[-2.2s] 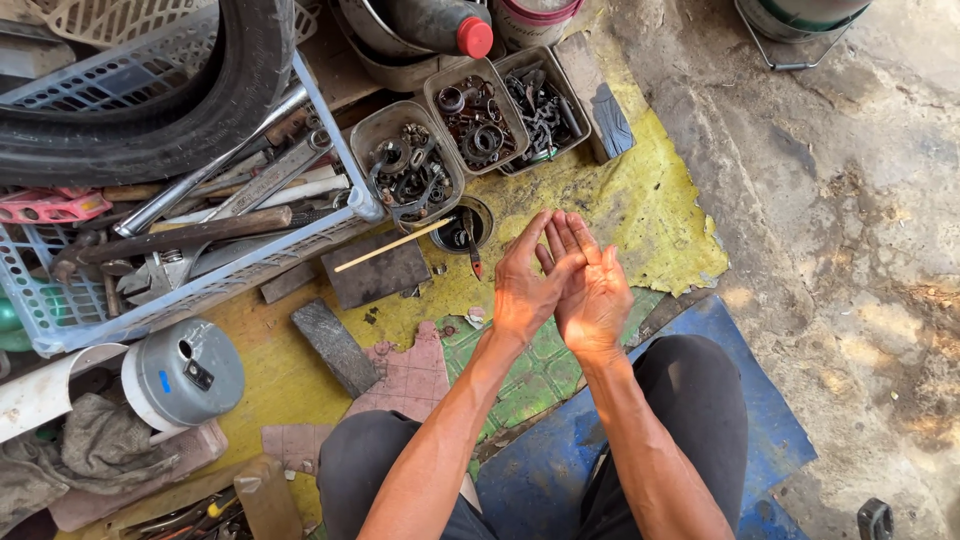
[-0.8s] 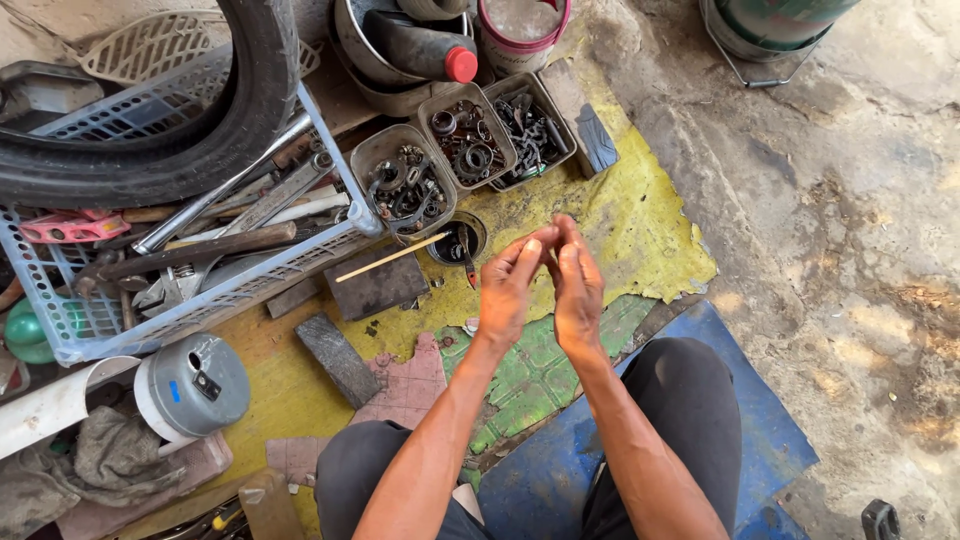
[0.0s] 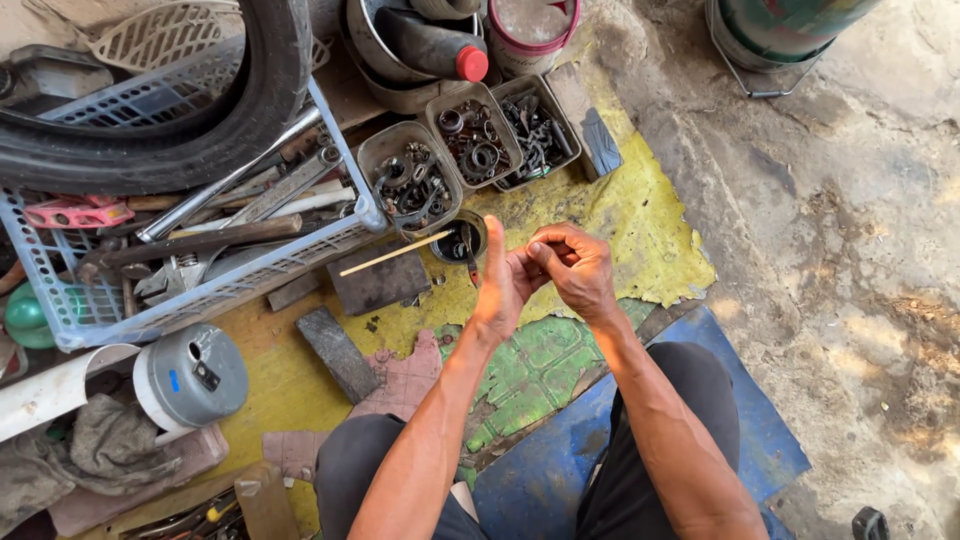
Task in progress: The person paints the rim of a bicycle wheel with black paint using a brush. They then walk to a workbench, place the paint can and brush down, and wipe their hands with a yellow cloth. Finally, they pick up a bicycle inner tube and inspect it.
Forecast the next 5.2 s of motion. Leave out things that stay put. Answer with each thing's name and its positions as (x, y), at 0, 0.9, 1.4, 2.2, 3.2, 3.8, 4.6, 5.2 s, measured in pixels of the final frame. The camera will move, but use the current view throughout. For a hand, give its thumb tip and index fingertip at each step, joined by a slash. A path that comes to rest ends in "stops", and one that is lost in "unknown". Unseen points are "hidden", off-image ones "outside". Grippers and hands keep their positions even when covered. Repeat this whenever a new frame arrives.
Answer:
left hand: (482, 226)/(562, 254) (483, 222)/(564, 254) (494, 225)/(561, 257) (407, 211)/(494, 184) (610, 290)/(610, 251) (621, 341)/(618, 331) (439, 302)/(418, 193) unknown
right hand: (532, 249)/(531, 244) (549, 248)/(537, 243) (544, 250)/(533, 243) (482, 311)/(475, 279) (623, 258)/(590, 235) (628, 323)/(594, 323) (517, 263)/(456, 189) unknown

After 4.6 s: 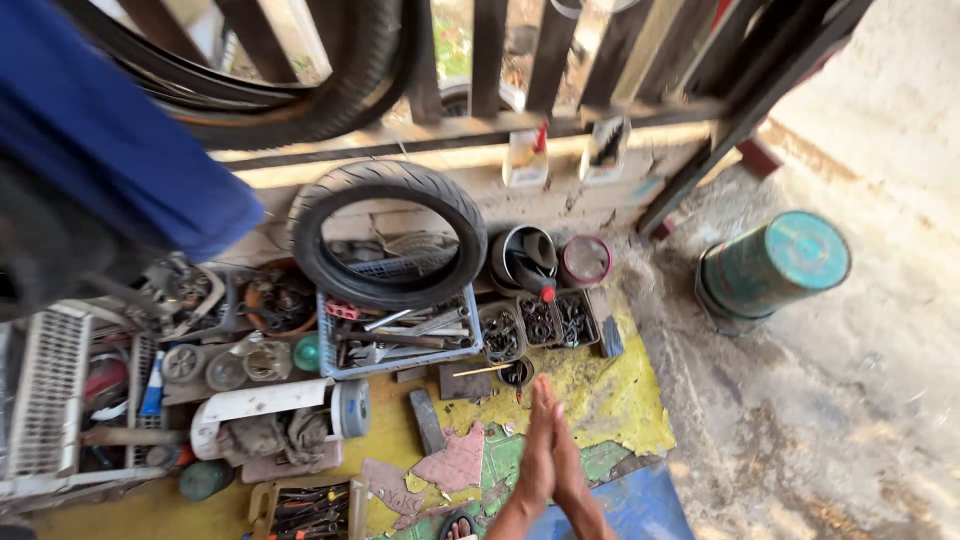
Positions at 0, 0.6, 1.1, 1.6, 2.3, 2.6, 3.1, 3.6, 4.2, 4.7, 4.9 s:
left hand: (543, 411)/(536, 381) (408, 462)/(411, 388) outside unknown
right hand: (557, 407)/(544, 381) (422, 422)/(412, 356) outside outside unknown

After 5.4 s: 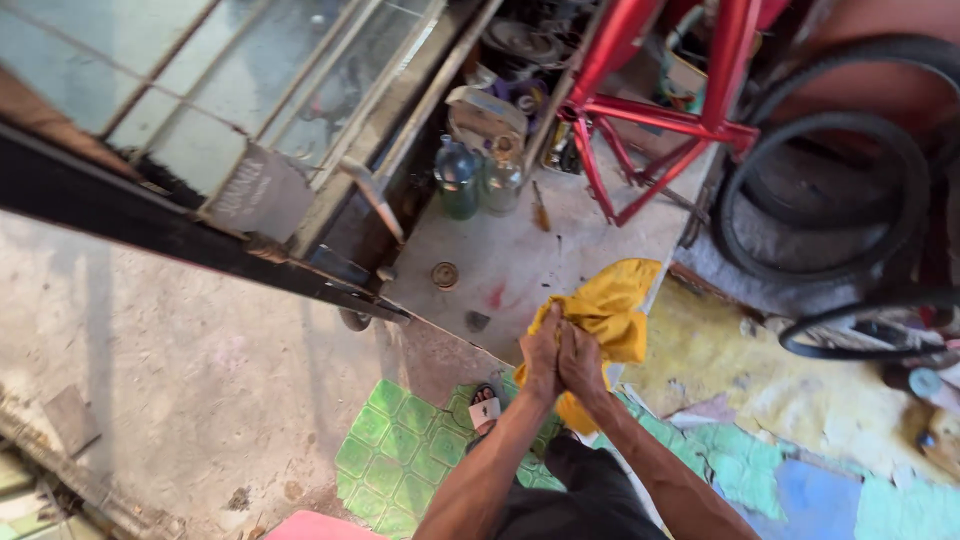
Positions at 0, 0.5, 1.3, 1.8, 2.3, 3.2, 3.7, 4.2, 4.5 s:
yellow cloth: (603, 320) (572, 323) (621, 317) (587, 300) (638, 318) (630, 341) (642, 299) (609, 289) (639, 319)
left hand: (553, 307)/(561, 311) (545, 280)/(575, 282) (551, 288)/(554, 289) (546, 265)/(583, 260) (577, 271)/(605, 256) (624, 283)/(648, 287) (609, 268)/(635, 268) (584, 254)/(626, 260) (614, 278)/(623, 293)
right hand: (562, 324)/(554, 331) (669, 320)/(652, 287) (690, 273)/(683, 294) (680, 306)/(652, 273) (594, 312)/(600, 271) (623, 344)/(616, 296) (626, 328)/(616, 309) (634, 344)/(627, 304) (610, 364)/(606, 359)

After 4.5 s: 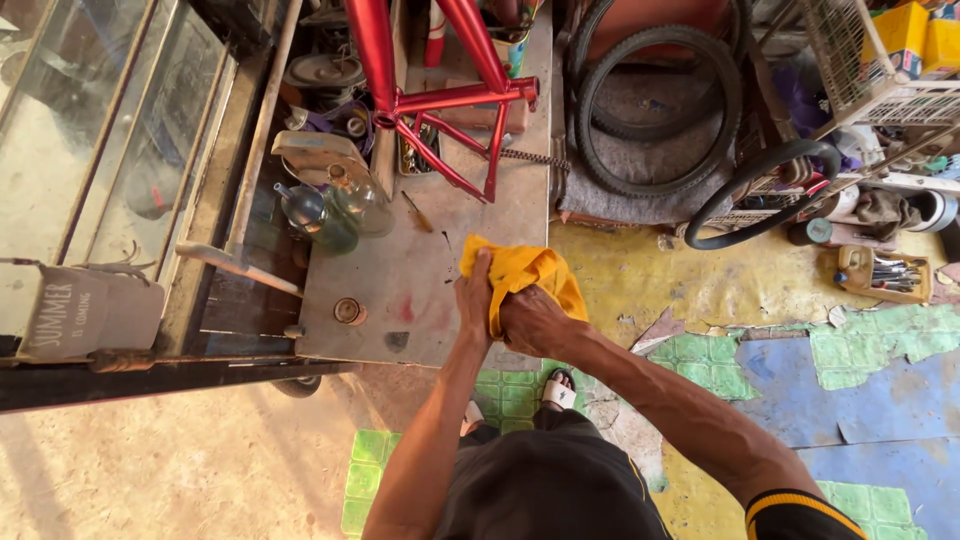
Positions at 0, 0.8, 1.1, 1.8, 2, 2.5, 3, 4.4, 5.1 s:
yellow cloth: (526, 280) (618, 264) (751, 374) outside outside outside outside (830, 499) (819, 469)
left hand: (483, 253)/(501, 263) (612, 261)/(626, 259) (726, 384)/(745, 394) outside outside outside outside (916, 469)/(930, 466) (805, 462)/(832, 400)
right hand: (512, 332)/(508, 329) (641, 281)/(642, 265) (768, 398)/(757, 380) outside outside outside outside (843, 494)/(841, 482) (830, 456)/(842, 440)

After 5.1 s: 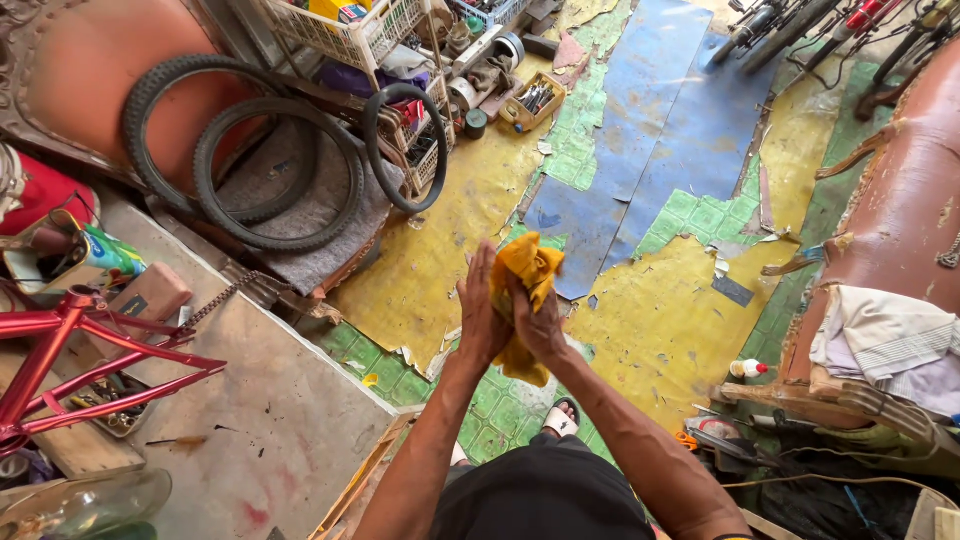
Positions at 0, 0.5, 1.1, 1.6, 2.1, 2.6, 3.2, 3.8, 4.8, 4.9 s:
yellow cloth: (523, 288) (551, 315) (570, 286) (525, 302) (494, 269) (450, 320) (478, 309) (436, 259) (378, 315) (376, 310)
left hand: (519, 292)/(486, 247) (534, 309)/(533, 273) (551, 326)/(562, 289) (539, 306)/(540, 301) (445, 271)/(464, 266) (407, 267)/(437, 264) (431, 266)/(452, 255) (389, 248)/(419, 237) (402, 283)/(414, 276) (406, 290)/(410, 284)
right hand: (510, 280)/(511, 261) (575, 265)/(558, 262) (568, 258)/(565, 253) (526, 266)/(523, 270) (474, 309)/(465, 293) (471, 304)/(459, 267) (468, 336)/(462, 322) (474, 282)/(444, 276) (459, 321)/(449, 304) (424, 344)/(398, 315)

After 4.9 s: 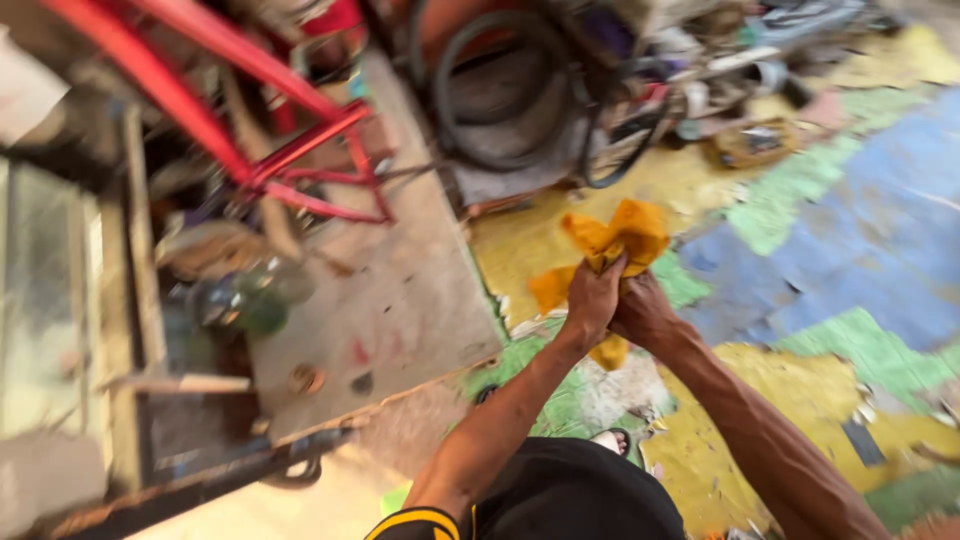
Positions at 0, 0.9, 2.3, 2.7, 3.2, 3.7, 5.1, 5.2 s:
yellow cloth: (612, 255) (391, 280) (513, 223) hidden hidden hidden hidden hidden
left hand: (619, 253)/(618, 250) (380, 285)/(386, 276) (753, 171)/(721, 135) (804, 83)/(777, 52) outside outside outside outside
right hand: (596, 307)/(590, 270) (403, 315)/(395, 305) (801, 157)/(793, 154) (842, 88)/(835, 88) outside/(880, 8) outside outside outside

